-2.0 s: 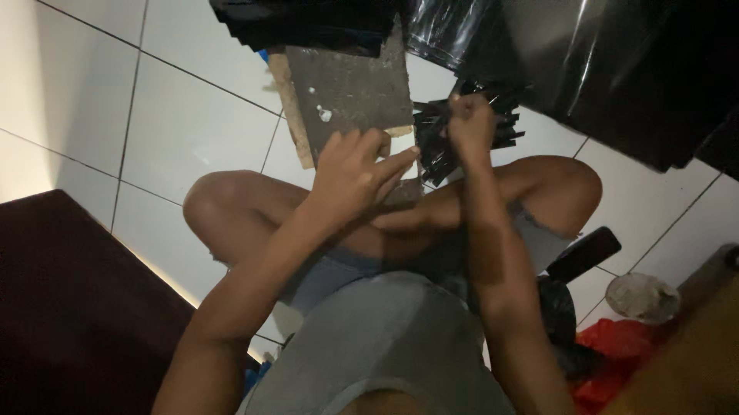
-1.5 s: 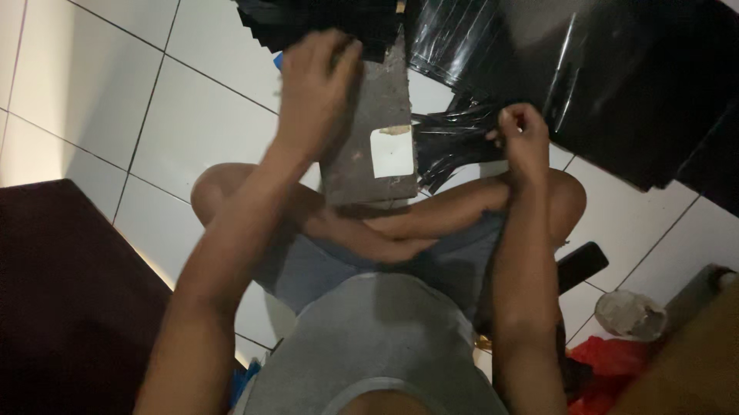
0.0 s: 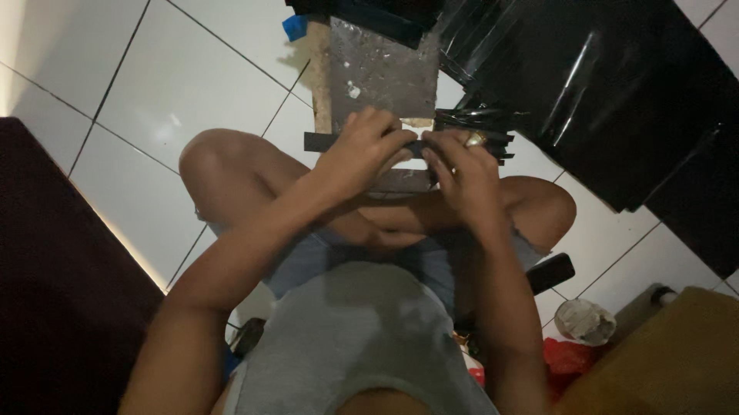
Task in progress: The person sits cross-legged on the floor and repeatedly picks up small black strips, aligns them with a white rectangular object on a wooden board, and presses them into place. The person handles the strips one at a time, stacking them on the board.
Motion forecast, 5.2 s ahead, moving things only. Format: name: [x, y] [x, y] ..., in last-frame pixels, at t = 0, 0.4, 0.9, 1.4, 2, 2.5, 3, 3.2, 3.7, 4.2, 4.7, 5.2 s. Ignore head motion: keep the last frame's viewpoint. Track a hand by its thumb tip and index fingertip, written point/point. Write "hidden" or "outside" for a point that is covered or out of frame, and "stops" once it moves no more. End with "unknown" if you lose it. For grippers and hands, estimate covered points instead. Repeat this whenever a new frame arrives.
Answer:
black plastic strip: [367, 145] [367, 145] [376, 154] [421, 152] [429, 156] [432, 155] [452, 151] [485, 147] [418, 175] [371, 145] stops
left hand: [404, 160]/[412, 137] [401, 160]/[410, 146] [411, 158]/[422, 148] [402, 160]/[414, 150] [404, 161]/[420, 153] [399, 162]/[424, 152] [410, 173]/[434, 153] [417, 174]/[435, 154] [408, 145]/[424, 119] [402, 164]/[413, 144] [405, 156]/[411, 142] [403, 157]/[409, 147]
right hand: [427, 152]/[427, 135] [439, 157]/[425, 139] [435, 137]/[442, 137] [446, 135]/[439, 146] [462, 127]/[455, 137] [463, 126]/[458, 136] [492, 121]/[488, 130] [557, 135]/[554, 139] [401, 208]/[406, 198] [427, 150]/[430, 138] [429, 154]/[429, 137] [431, 154]/[432, 145]

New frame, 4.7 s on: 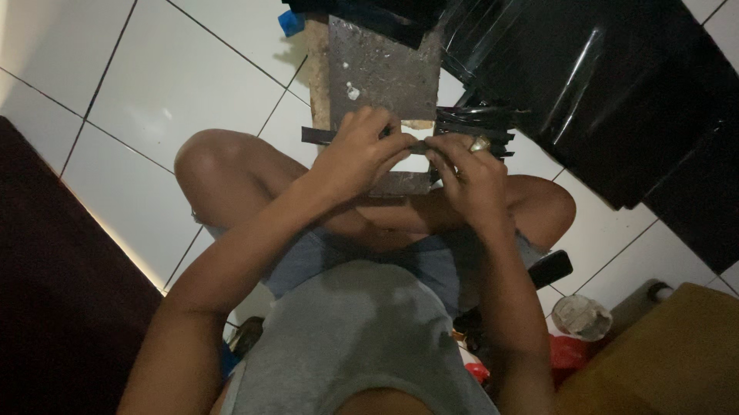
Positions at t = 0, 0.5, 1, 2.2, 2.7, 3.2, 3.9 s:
black plastic strip: [367, 142] [367, 141] [367, 142] [422, 150] [425, 152] [429, 151] [432, 150]
left hand: [405, 157]/[411, 142] [403, 157]/[409, 147] [400, 157]/[409, 149] [401, 162]/[415, 151] [403, 163]/[417, 153] [402, 165]/[421, 154] [408, 164]/[423, 156]
right hand: [429, 154]/[429, 137] [431, 154]/[432, 145] [443, 165]/[434, 149] [444, 128]/[439, 140] [448, 124]/[443, 138] [448, 116]/[447, 127] [449, 114]/[451, 128]

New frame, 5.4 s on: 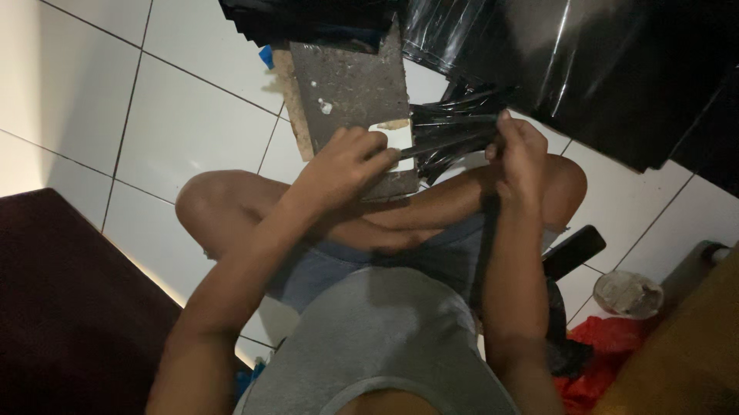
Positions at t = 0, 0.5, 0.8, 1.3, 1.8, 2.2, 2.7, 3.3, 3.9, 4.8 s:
black plastic strip: [446, 143] [544, 123] [475, 140] hidden hidden hidden hidden hidden hidden hidden
black plastic strip: hidden hidden hidden hidden hidden [337, 82] [357, 150] [346, 155] [351, 154] [404, 149]
left hand: [384, 168]/[392, 156] [385, 166]/[398, 144] [339, 72]/[341, 41] [319, 53]/[325, 30] [312, 53]/[329, 27] [320, 92]/[330, 72] [368, 167]/[378, 153] [381, 158]/[386, 145] [374, 163]/[383, 151] [378, 162]/[389, 152]
right hand: [504, 112]/[494, 126] [558, 103]/[554, 112] [457, 146]/[470, 145] [474, 153]/[479, 151] [449, 134]/[461, 131] [448, 149]/[446, 151] [415, 151]/[413, 129] [403, 153]/[397, 139] [434, 169]/[409, 153] [424, 122]/[424, 133]

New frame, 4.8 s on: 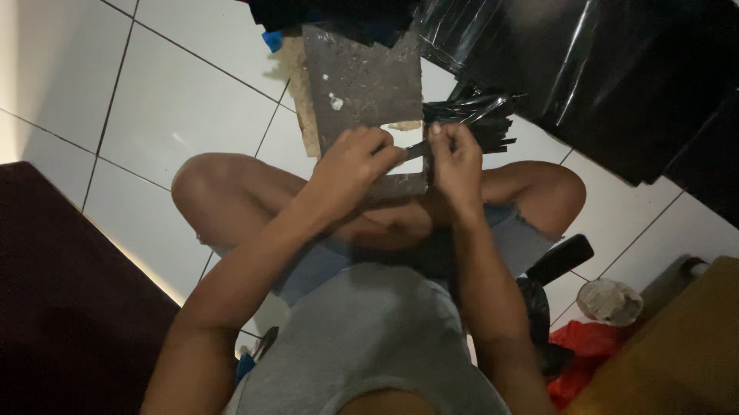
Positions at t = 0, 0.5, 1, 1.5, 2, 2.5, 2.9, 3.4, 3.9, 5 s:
black plastic strip: [413, 152] [416, 156] [425, 151] [439, 142] [519, 161] [352, 142] [349, 150] [351, 153] [352, 151] [417, 149]
left hand: [388, 166]/[400, 156] [392, 170]/[405, 158] [393, 172]/[411, 158] [394, 175]/[414, 154] [422, 158]/[432, 139] [372, 160]/[391, 136] [392, 162]/[398, 146] [394, 164]/[398, 153] [395, 165]/[398, 154] [396, 169]/[407, 155]
right hand: [435, 125]/[433, 136] [447, 124]/[445, 136] [454, 117]/[454, 128] [467, 108]/[469, 118] [525, 144]/[531, 145] [422, 153]/[424, 139] [415, 156]/[413, 141] [419, 159]/[419, 148] [441, 165]/[424, 152] [433, 130]/[430, 141]

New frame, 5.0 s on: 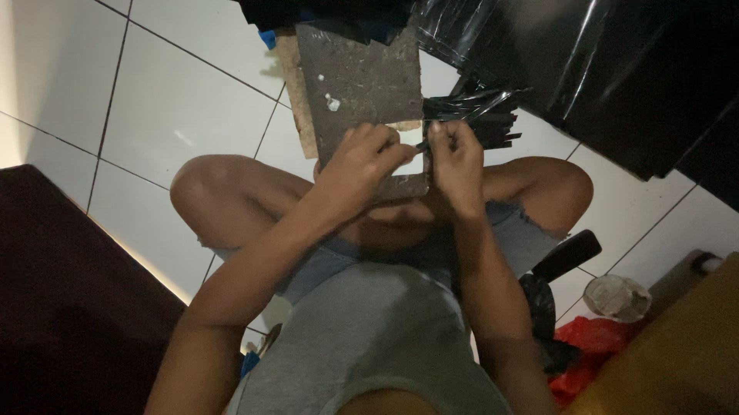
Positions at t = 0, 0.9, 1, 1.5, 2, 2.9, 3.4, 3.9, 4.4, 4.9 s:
black plastic strip: [419, 148] [424, 150] [425, 148] [428, 144] [434, 137] [465, 126] hidden hidden hidden hidden
black plastic strip: hidden hidden hidden hidden hidden hidden hidden hidden [348, 32] [345, 51]
left hand: [398, 168]/[409, 155] [402, 166]/[414, 154] [405, 166]/[415, 155] [406, 165]/[417, 155] [404, 165]/[420, 156] [371, 80]/[375, 57] [331, 40]/[349, 16] [334, 41]/[346, 26] [352, 40]/[376, 20] [363, 78]/[372, 50]
right hand: [435, 128]/[433, 139] [440, 115]/[442, 129] [439, 112]/[442, 125] [442, 106]/[444, 119] [447, 105]/[450, 119] [511, 116]/[510, 116] [523, 125]/[525, 118] [518, 129]/[516, 125] [505, 130]/[503, 125] [499, 132]/[499, 127]

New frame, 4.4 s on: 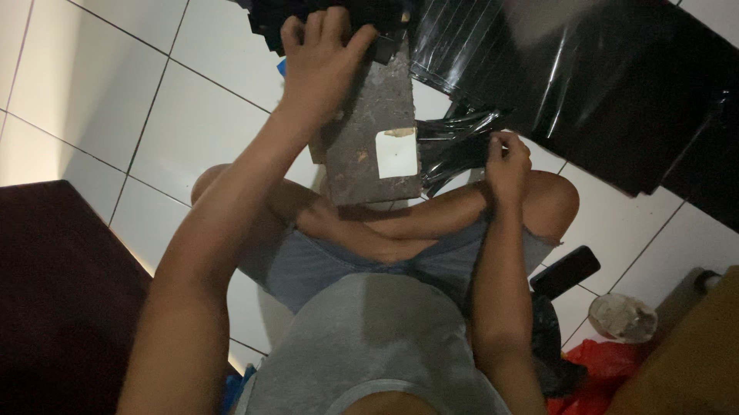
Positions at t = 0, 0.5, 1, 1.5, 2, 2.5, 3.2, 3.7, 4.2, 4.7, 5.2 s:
black plastic strip: [346, 41] [344, 58] [366, 151] [362, 155] [364, 160] [407, 156] [417, 153] [425, 152] [452, 145] [420, 146] [355, 154]
left hand: [350, 49]/[370, 31] [359, 81]/[367, 57] [387, 153]/[396, 138] [382, 160]/[397, 147] [385, 163]/[400, 149] [382, 165]/[399, 151] [383, 166]/[401, 153] [395, 164]/[410, 153] [402, 175]/[428, 153] [419, 142]/[435, 136] [385, 174]/[390, 149]
right hand: [497, 138]/[495, 134] [491, 140]/[492, 136] [412, 154]/[411, 136] [424, 157]/[410, 143] [434, 146]/[429, 131] [426, 139]/[425, 147] [440, 127]/[439, 139] [445, 125]/[445, 138] [488, 120]/[487, 130] [406, 231]/[424, 216] [413, 160]/[410, 144]

